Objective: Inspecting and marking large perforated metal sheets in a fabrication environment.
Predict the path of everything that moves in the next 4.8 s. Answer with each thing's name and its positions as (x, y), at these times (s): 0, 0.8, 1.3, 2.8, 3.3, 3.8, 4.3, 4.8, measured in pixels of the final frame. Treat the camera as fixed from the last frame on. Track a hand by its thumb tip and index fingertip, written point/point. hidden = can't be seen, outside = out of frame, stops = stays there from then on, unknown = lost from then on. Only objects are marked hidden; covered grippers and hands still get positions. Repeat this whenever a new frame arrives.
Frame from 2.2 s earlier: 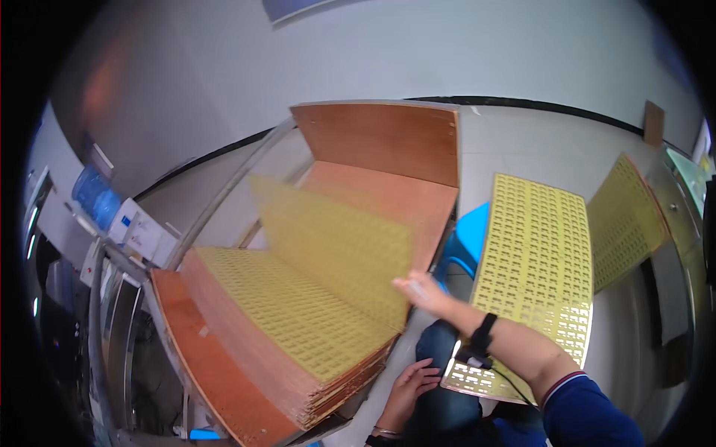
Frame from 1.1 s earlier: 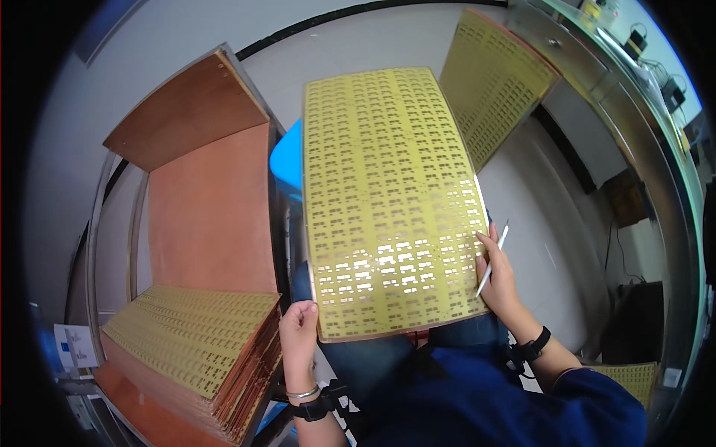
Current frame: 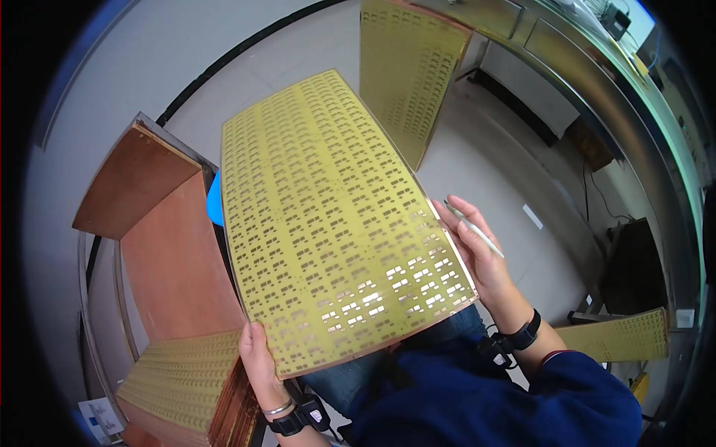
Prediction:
yellow patterned copper sheet: (333, 223) (295, 207) (311, 171) (344, 142) (372, 134) (383, 143) (377, 158) (362, 212)
white pen-shaped tool: (474, 228) (482, 228) (479, 201) (564, 200) (565, 205) (562, 206) (566, 204) (554, 165)
left hand: (254, 320)/(266, 313) (258, 348)/(268, 342) (237, 345)/(254, 347) (221, 354)/(236, 333) unknown
right hand: (464, 222)/(449, 200) (471, 225)/(458, 203) (447, 189)/(424, 175) (540, 184)/(516, 145) (541, 190)/(517, 153) (538, 192)/(516, 159) (545, 186)/(526, 158) (541, 151)/(533, 155)

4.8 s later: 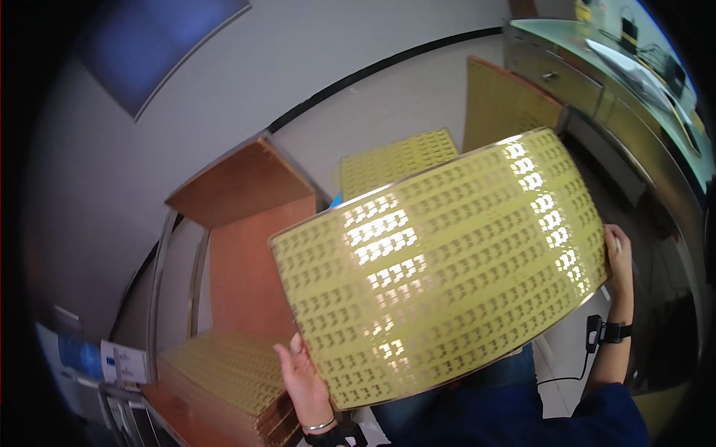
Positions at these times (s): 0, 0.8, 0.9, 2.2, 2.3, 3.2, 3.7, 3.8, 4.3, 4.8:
yellow patterned copper sheet: (453, 268) (461, 273) (460, 273) (454, 283) (453, 287) (358, 226) (339, 242) (338, 243) (350, 245) (353, 251)
white pen-shaped tool: (616, 244) hidden hidden hidden hidden (534, 265) (553, 256) (549, 260) (525, 258) (531, 267)
left hand: (275, 346)/(301, 328) (309, 333)/(327, 311) (309, 333)/(327, 311) (275, 309)/(287, 302) (270, 304)/(287, 294) (346, 333)/(347, 308) (298, 347)/(316, 323) (295, 349)/(313, 326) (284, 350)/(302, 328) (289, 366)/(290, 343)
right hand: (607, 230)/(600, 232) (609, 238)/(604, 243) (609, 238)/(604, 243) (623, 359)/(620, 344) (621, 274)/(610, 258) (504, 243)/(492, 227) (520, 232)/(504, 215) (516, 237)/(499, 220) (512, 252)/(494, 232) (498, 258)/(477, 248)

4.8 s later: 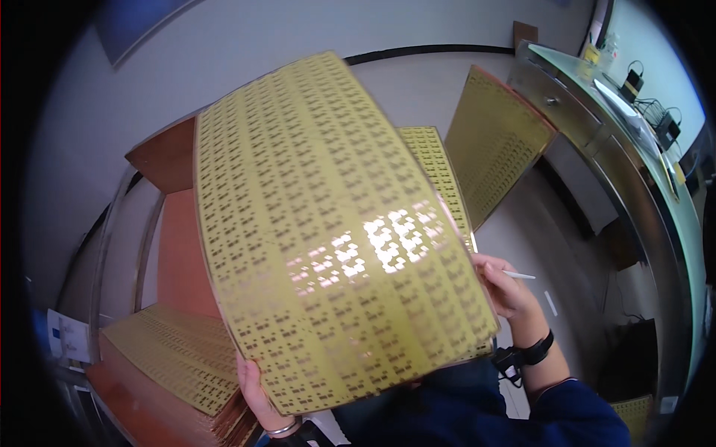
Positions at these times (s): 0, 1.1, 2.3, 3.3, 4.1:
yellow patterned copper sheet: (333, 235) (408, 231) (405, 236) (415, 215) (441, 190)
white pen-shaped tool: (515, 274) (561, 280) (531, 301) (574, 264) (580, 272)
left hand: (247, 360)/(246, 332) (271, 343)/(269, 318) (385, 364)/(377, 330) (373, 346)/(363, 320) (331, 331)/(337, 306)
right hand: (484, 261)/(461, 248) (540, 253)/(526, 231) (513, 276)/(498, 252) (567, 236)/(558, 224) (572, 261)/(564, 238)

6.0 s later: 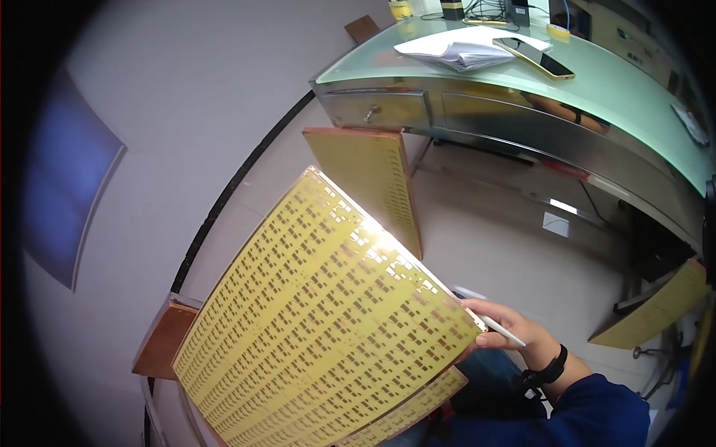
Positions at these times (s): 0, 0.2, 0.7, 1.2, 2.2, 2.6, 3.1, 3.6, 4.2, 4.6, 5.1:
yellow patterned copper sheet: (313, 330) (318, 329) (313, 350) (304, 358) (285, 345) (300, 342) (314, 346) (249, 311) (271, 334) (280, 337) (288, 343)
white pen-shaped tool: (497, 326) (500, 332) (501, 333) (500, 336) (477, 310) (486, 326) (492, 332) (459, 291) (450, 292) (456, 298) (452, 298)
right hand: (478, 341)/(449, 308) (476, 346)/(449, 309) (477, 344)/(452, 309) (473, 344)/(450, 310) (443, 308)/(428, 301) (447, 325)/(432, 315) (456, 334)/(438, 321) (416, 268)/(393, 262) (403, 276)/(371, 279) (406, 283)/(375, 285) (405, 287)/(374, 290)

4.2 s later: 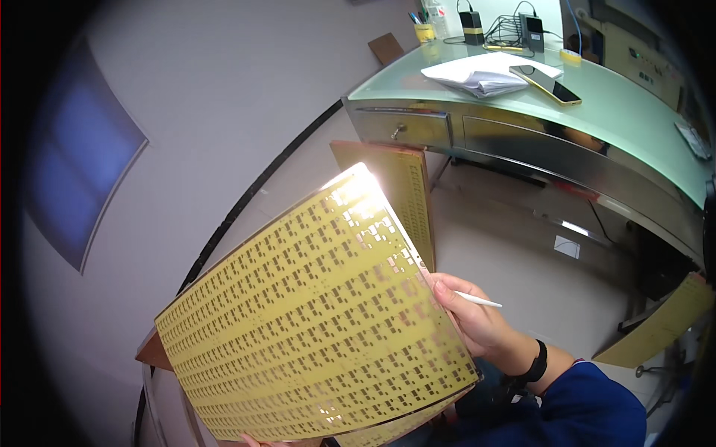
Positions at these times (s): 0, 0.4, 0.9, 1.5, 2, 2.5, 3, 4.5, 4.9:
yellow patterned copper sheet: (308, 330) (315, 332) (320, 339) (308, 340) (266, 332) (316, 423) (318, 385) (315, 371) (306, 374)
white pen-shaped tool: (475, 298) (480, 303) (475, 303) (451, 311) (410, 318) (410, 328) (465, 322) (452, 349) (460, 356)
left hand: (254, 415)/(256, 397) (259, 421)/(263, 404) (262, 421)/(268, 405) (253, 429)/(258, 413) (242, 418)/(245, 401) outside outside unknown
right hand: (439, 284)/(411, 285) (441, 290)/(413, 290) (438, 293)/(410, 294) (423, 302)/(408, 294) (391, 338)/(385, 328) (398, 365)/(385, 367) (443, 324)/(433, 303) (422, 346)/(401, 332) (429, 356)/(407, 339)

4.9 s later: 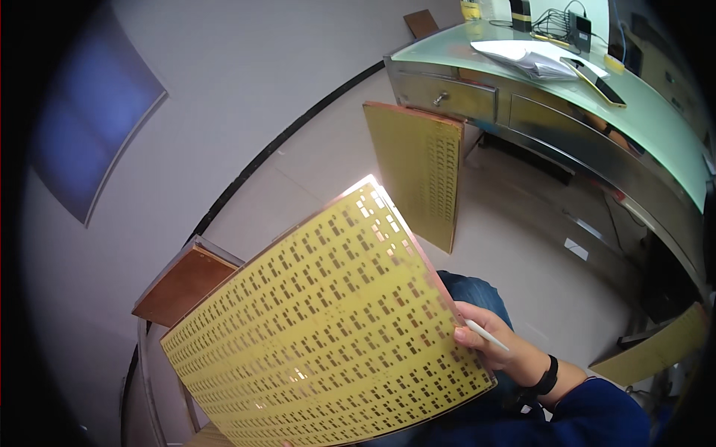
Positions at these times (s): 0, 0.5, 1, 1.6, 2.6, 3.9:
yellow patterned copper sheet: (319, 341) (323, 333) (326, 330) (373, 283) (358, 282) (249, 337)
white pen-shaped tool: (486, 334) (497, 321) (511, 281) hidden (548, 251) (361, 285)
right hand: (457, 331)/(429, 310) (468, 318)/(449, 293) (489, 277)/(482, 262) (541, 260)/(538, 256) (536, 246)/(529, 248) (323, 285)/(323, 281)

